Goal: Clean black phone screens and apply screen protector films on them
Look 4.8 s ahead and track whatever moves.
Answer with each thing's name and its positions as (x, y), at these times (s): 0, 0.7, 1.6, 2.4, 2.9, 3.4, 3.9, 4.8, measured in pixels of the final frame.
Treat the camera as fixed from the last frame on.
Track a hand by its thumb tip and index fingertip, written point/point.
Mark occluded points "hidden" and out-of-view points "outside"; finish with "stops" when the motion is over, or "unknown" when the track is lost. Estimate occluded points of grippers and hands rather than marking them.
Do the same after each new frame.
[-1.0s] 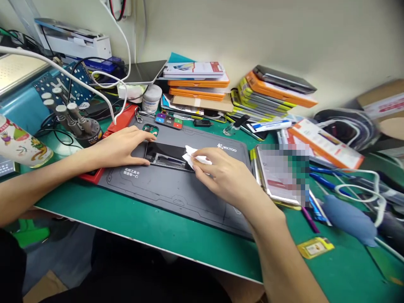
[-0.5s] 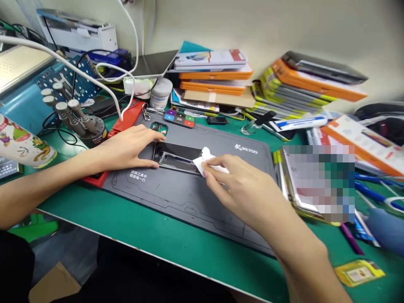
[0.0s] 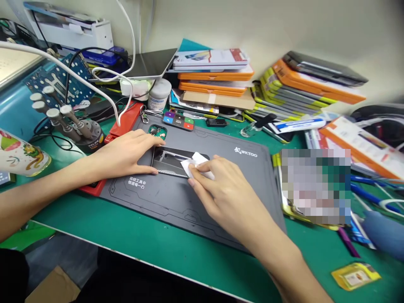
black smartphone: (179, 163) (181, 165) (171, 162) (165, 160) (179, 162) (169, 159) (164, 161) (181, 159)
white cleaning wipe: (196, 166) (206, 177) (180, 157) (175, 155) (211, 159) (184, 154) (178, 161) (170, 175)
right hand: (193, 180)/(186, 170) (204, 183)/(194, 173) (176, 164)/(173, 161) (169, 161)/(167, 160) (205, 164)/(196, 161) (178, 156)/(171, 157) (176, 167)/(169, 163) (172, 185)/(161, 174)

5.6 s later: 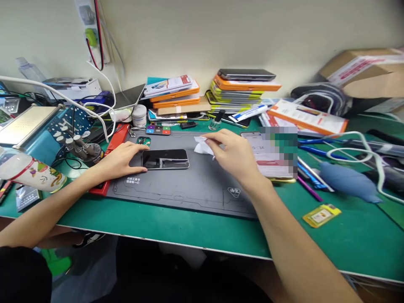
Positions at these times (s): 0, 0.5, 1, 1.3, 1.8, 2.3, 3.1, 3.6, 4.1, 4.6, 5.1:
left hand: (147, 170)/(149, 149) (147, 170)/(151, 152) (146, 171)/(149, 163) (145, 170)/(148, 163) (146, 169)/(147, 161) (145, 167)/(148, 160) (147, 170)/(148, 155) (147, 169)/(147, 156) (147, 170)/(147, 160) stops
right hand: (207, 141)/(199, 140) (186, 151)/(181, 147) (173, 148)/(186, 152) (171, 146)/(185, 150) (180, 144)/(185, 149) (167, 144)/(184, 147) (189, 150)/(177, 151) (191, 161)/(185, 155) (190, 164)/(182, 163) unknown

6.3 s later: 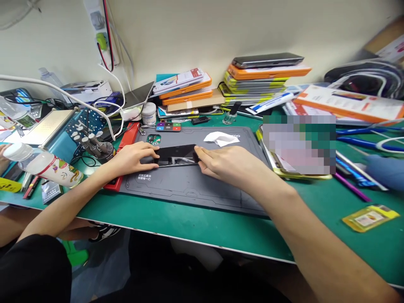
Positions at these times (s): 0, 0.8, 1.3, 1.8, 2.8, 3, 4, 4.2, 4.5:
right hand: (204, 158)/(197, 148) (211, 159)/(196, 150) (202, 160)/(195, 150) (204, 158)/(195, 150) (203, 158)/(196, 152) (203, 158)/(195, 151) (204, 158)/(195, 152) (204, 157)/(195, 152) (220, 143)/(213, 133)

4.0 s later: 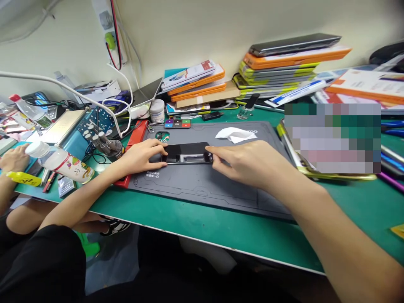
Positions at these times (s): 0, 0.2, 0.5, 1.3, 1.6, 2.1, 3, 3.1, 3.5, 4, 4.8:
black smartphone: (187, 153) (187, 154) (187, 154) (186, 154) (186, 154) (186, 154) (186, 154) (186, 153) (185, 153) (180, 152) (177, 155)
white cleaning wipe: (235, 135) (235, 135) (227, 135) (225, 134) (225, 134) (226, 140) (223, 139) (216, 139) (194, 154) stops
right hand: (216, 154)/(206, 149) (216, 154)/(206, 149) (234, 138)/(226, 129) (234, 140)/(227, 136) (234, 140)/(226, 138) (235, 140)/(229, 141) (229, 139)/(226, 142) (222, 139)/(220, 142) (202, 153)/(198, 154) (193, 158)/(191, 157) (192, 156)/(188, 153)

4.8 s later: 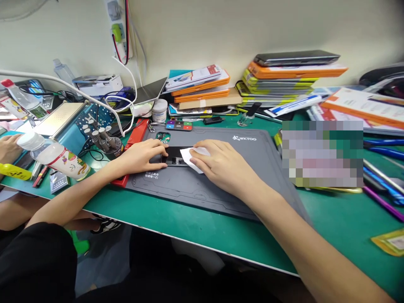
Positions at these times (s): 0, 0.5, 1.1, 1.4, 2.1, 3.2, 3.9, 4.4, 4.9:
black smartphone: (177, 157) (176, 157) (179, 157) (172, 156) (182, 157) (185, 156) stops
white cleaning wipe: (193, 158) (191, 158) (196, 158) (187, 157) (200, 158) (206, 162) (206, 162) (207, 160) (210, 160)
right hand: (193, 159)/(188, 156) (191, 158)/(185, 154) (197, 155)/(191, 155) (190, 153)/(184, 151) (204, 154)/(194, 153) (206, 153)/(200, 157) (205, 154)/(202, 162) (209, 151)/(208, 164) (212, 156)/(207, 161)

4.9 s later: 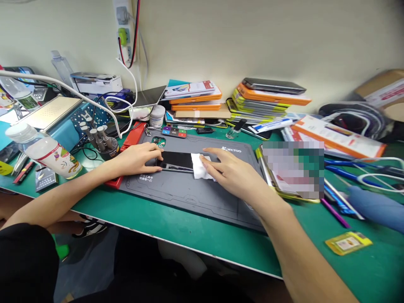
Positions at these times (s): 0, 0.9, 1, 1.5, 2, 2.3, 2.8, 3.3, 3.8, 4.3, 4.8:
white cleaning wipe: (202, 167) (195, 182) (188, 181) (193, 167) (192, 165) (195, 178) (199, 177) (189, 166) (196, 163) (164, 168) (197, 168)
right hand: (204, 163)/(199, 168) (197, 182)/(190, 177) (188, 180)/(183, 175) (195, 163)/(193, 167) (193, 161)/(190, 166) (197, 175)/(192, 174) (200, 170)/(195, 173) (190, 161)/(188, 168) (195, 159)/(190, 160) (169, 174)/(164, 164) (199, 169)/(194, 160)

